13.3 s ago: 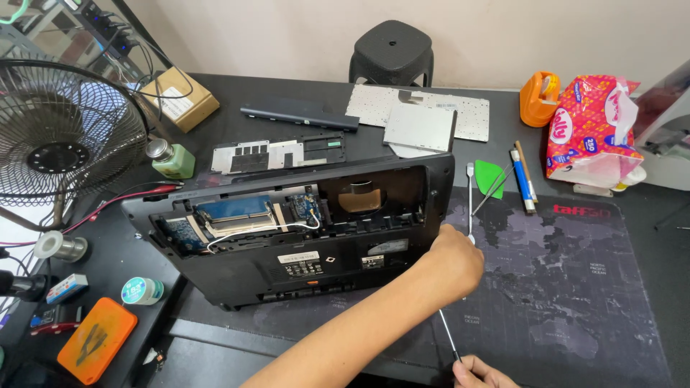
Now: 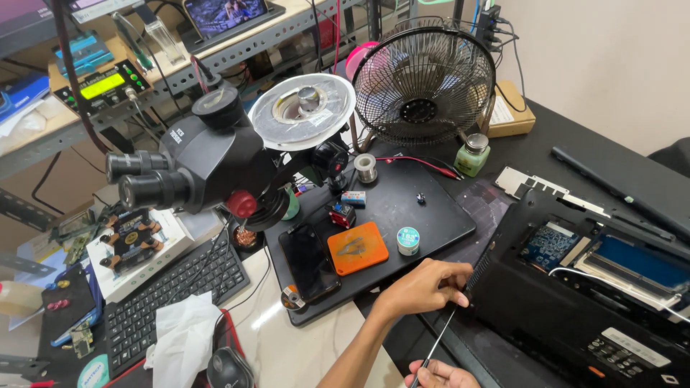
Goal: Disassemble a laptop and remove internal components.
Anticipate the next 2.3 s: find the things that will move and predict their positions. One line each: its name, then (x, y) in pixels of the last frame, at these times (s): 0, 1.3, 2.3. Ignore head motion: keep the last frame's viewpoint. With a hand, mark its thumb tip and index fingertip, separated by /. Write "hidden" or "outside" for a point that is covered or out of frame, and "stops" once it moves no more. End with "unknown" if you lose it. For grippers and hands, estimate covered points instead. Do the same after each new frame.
left hand: (465, 302)/(458, 287) (471, 306)/(468, 273) (472, 305)/(467, 272)

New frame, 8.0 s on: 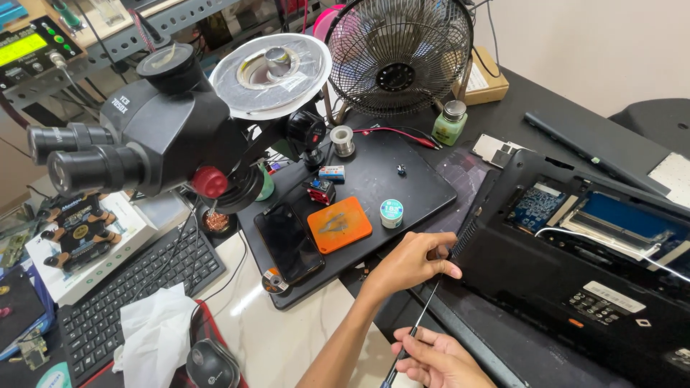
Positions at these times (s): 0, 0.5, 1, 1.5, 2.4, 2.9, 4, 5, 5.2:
left hand: (459, 275)/(454, 242) (459, 275)/(448, 249) (457, 274)/(451, 239) (458, 276)/(452, 244) (458, 275)/(452, 243) (461, 279)/(453, 249) (459, 278)/(459, 244) (432, 272)/(450, 258) (431, 271)/(451, 259)

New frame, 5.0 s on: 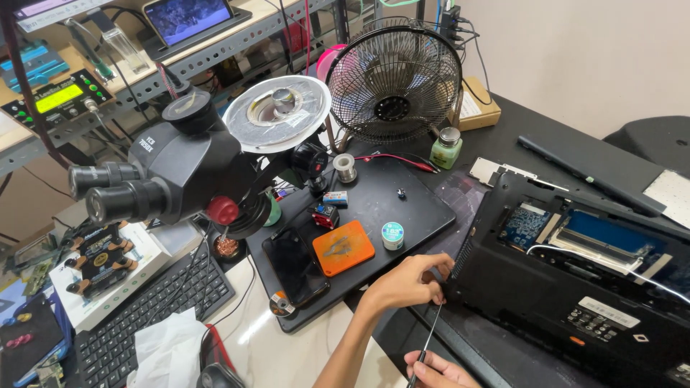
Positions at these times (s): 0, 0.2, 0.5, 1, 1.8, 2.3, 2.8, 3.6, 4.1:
black-handled precision screwdriver: (424, 351) (421, 351) (425, 355) (420, 360) (483, 367) (534, 359) (547, 359) stops
left hand: (434, 292)/(451, 277) (432, 290)/(451, 278) (430, 289)/(451, 275) (437, 290)/(450, 270) (427, 289)/(436, 272) (432, 290)/(429, 277) (433, 288)/(431, 275) (400, 189)/(402, 168) (389, 180)/(386, 174)
right hand: (420, 367)/(410, 359) (419, 367)/(410, 359) (419, 370)/(412, 366) (412, 377)/(410, 374) outside/(488, 376) outside/(545, 364) (591, 259)/(650, 198) (599, 265)/(633, 221) (588, 275)/(620, 235)

